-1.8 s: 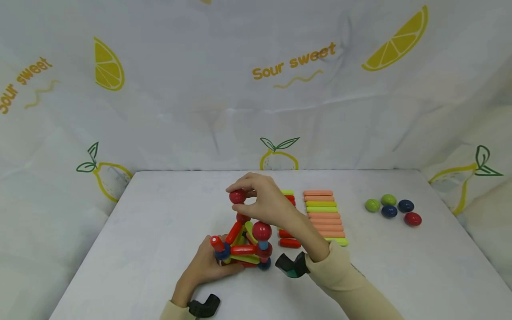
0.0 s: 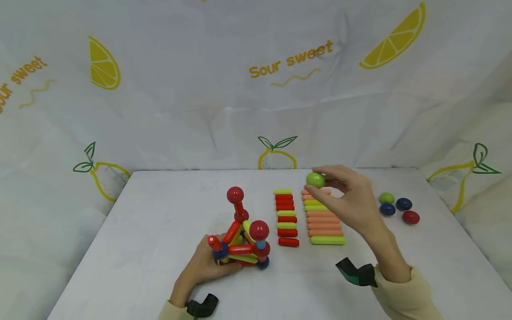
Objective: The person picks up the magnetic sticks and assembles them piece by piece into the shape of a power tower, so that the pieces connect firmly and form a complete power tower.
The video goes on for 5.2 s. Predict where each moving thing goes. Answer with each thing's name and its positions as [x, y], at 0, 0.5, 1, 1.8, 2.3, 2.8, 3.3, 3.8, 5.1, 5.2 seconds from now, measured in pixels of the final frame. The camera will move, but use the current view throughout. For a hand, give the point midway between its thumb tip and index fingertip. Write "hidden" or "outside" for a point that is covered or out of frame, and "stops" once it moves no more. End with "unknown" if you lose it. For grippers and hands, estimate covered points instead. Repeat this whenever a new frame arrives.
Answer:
magnetic stick tower: [241, 241] [233, 240] [230, 237] [240, 241] [241, 241] [239, 243] [239, 245] [237, 245] [241, 240] [242, 242]
red magnetic ball: [234, 195] [234, 195] [234, 195] [234, 195] [234, 195] [234, 195] [234, 195] [234, 195] [259, 204] [263, 210]
green magnetic ball: [315, 180] [209, 231] [208, 235] [209, 232] [209, 232] [209, 232] [211, 230] [213, 230] [216, 210] [219, 208]
long yellow-green stick: [327, 240] [327, 240] [327, 240] [322, 239] [321, 241] [237, 202] [236, 230] [236, 236] [225, 231] [226, 229]
left hand: [247, 257] [243, 253] [244, 253] [231, 252] [230, 244] [215, 232] [218, 234] [220, 233] [222, 237] [223, 239]
right hand: [316, 185] [208, 236] [211, 240] [329, 247] [323, 243] [243, 206] [237, 234] [236, 239] [254, 273] [250, 282]

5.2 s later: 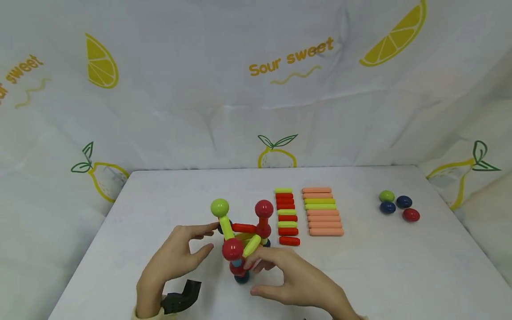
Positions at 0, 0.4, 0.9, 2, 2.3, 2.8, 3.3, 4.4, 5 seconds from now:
red magnetic ball: [264, 209] [270, 225] [275, 231] stops
green magnetic ball: [220, 207] [234, 201] [244, 199] stops
long yellow-green stick: [227, 228] [231, 228] [238, 226] stops
long peach stick: [326, 232] [326, 232] [326, 232] [326, 232] [317, 233] [315, 231] [265, 199] [247, 243] [248, 244]
left hand: [224, 239] [245, 245] [251, 242] [237, 236] [229, 234] [231, 240] stops
right hand: [252, 282] [255, 296] [273, 251] [307, 234] [324, 236] [316, 230] [271, 204] [244, 247] [241, 243]

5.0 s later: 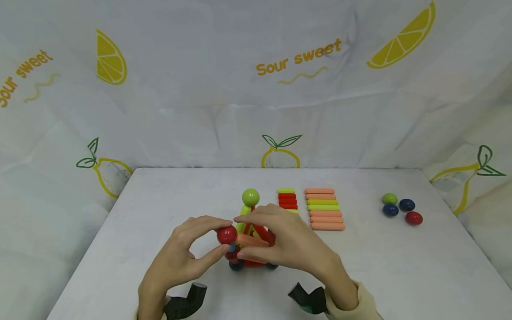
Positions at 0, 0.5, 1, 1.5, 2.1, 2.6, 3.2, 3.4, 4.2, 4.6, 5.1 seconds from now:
red magnetic ball: [277, 232] [277, 232] [270, 243] [225, 257] [223, 245] [224, 239] stops
green magnetic ball: [250, 197] [250, 197] [258, 199] [272, 232] stops
long yellow-green stick: [242, 220] [242, 220] [245, 219] [253, 228] [257, 225] stops
long peach stick: [253, 242] [253, 242] [246, 242] [235, 233] [239, 228] [240, 222] stops
long peach stick: [327, 227] [327, 227] [327, 227] [327, 227] [327, 227] [322, 226] [307, 211] [293, 193] [250, 241] stops
left hand: [236, 239] [236, 239] [236, 247] [240, 249] [250, 246] [241, 236] [234, 242] [234, 245] [237, 245] [237, 244] [241, 240]
right hand: [245, 241] [283, 251] [277, 266] [254, 290] [302, 262] [328, 233] [305, 213] [292, 200] [248, 247] [245, 247] [280, 216]

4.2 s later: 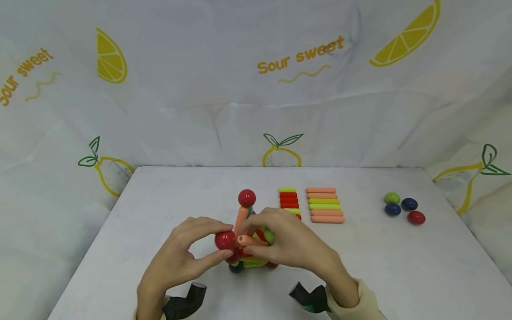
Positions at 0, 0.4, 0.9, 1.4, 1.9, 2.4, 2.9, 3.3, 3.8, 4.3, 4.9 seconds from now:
magnetic stick tower: [250, 238] [249, 238] [252, 238] [252, 238] [252, 238] [250, 239] [251, 237] [253, 234] [242, 229] [242, 226] [243, 224]
red magnetic ball: [225, 239] [225, 239] [225, 239] [225, 239] [226, 229] [225, 230] [225, 229] [225, 230] [213, 208] [216, 197] [219, 196]
green magnetic ball: [269, 235] [269, 235] [269, 235] [269, 235] [276, 229] [275, 229] [275, 229] [276, 232] [249, 235] [240, 232] [241, 231]
long peach stick: [241, 220] [241, 220] [241, 220] [241, 220] [242, 219] [244, 213] [244, 213] [245, 214] [240, 207] [242, 204] [243, 203]
long peach stick: [251, 241] [251, 242] [252, 244] [252, 244] [252, 240] [252, 241] [252, 241] [252, 242] [228, 234] [226, 226] [228, 224]
short red stick: [294, 240] [294, 240] [294, 240] [291, 242] [254, 216] [248, 231] [247, 231] [251, 230] [230, 220] [227, 214] [229, 213]
short red stick: [292, 230] [292, 230] [292, 230] [292, 230] [292, 230] [292, 230] [292, 230] [292, 230] [288, 235] [278, 206] [275, 211]
left hand: [237, 244] [238, 243] [242, 239] [248, 246] [239, 230] [232, 233] [234, 232] [244, 248] [226, 231] [242, 225] [246, 225]
right hand: [249, 246] [245, 246] [281, 216] [290, 244] [254, 218] [244, 237] [255, 220] [287, 213] [289, 239] [277, 209] [273, 214]

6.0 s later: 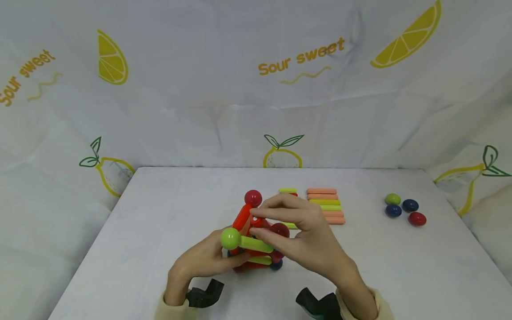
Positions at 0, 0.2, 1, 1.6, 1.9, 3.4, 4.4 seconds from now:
magnetic stick tower: [252, 240] [251, 239] [251, 240] [254, 238] [255, 238] [261, 232] [262, 232]
red magnetic ball: [253, 198] [254, 198] [254, 198] [254, 198] [255, 198] [285, 232] [288, 231]
green magnetic ball: [230, 237] [230, 236] [230, 236] [230, 236] [230, 235] [258, 195] [260, 195]
long yellow-green stick: [256, 244] [250, 245] [250, 245] [250, 245] [255, 245] [253, 219] [255, 219]
long peach stick: hidden hidden hidden [264, 222] [263, 222] [262, 242] [263, 242]
long peach stick: hidden hidden [249, 222] [249, 222] [249, 221] [269, 221] [269, 220]
short red stick: [242, 217] [243, 215] [243, 215] [243, 215] [243, 215] [271, 212] [273, 211]
short red stick: [259, 224] [255, 230] [253, 235] [255, 234] [255, 234] [249, 214] [250, 212]
short yellow-green stick: [290, 226] hidden hidden hidden hidden hidden [291, 201]
left hand: [260, 250] [259, 248] [259, 249] [251, 251] [242, 251] [266, 248] [270, 249]
right hand: [261, 227] [251, 234] [250, 242] [258, 238] [275, 241] [290, 235] [290, 206]

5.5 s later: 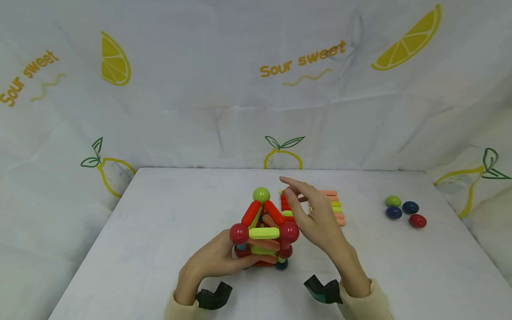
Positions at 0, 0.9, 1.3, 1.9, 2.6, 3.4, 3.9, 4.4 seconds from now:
short red stick: [290, 220] [288, 196] [263, 180] stops
right hand: [286, 194] [289, 199] [269, 181] [281, 178] [290, 211] [300, 210] [291, 209] [296, 214]

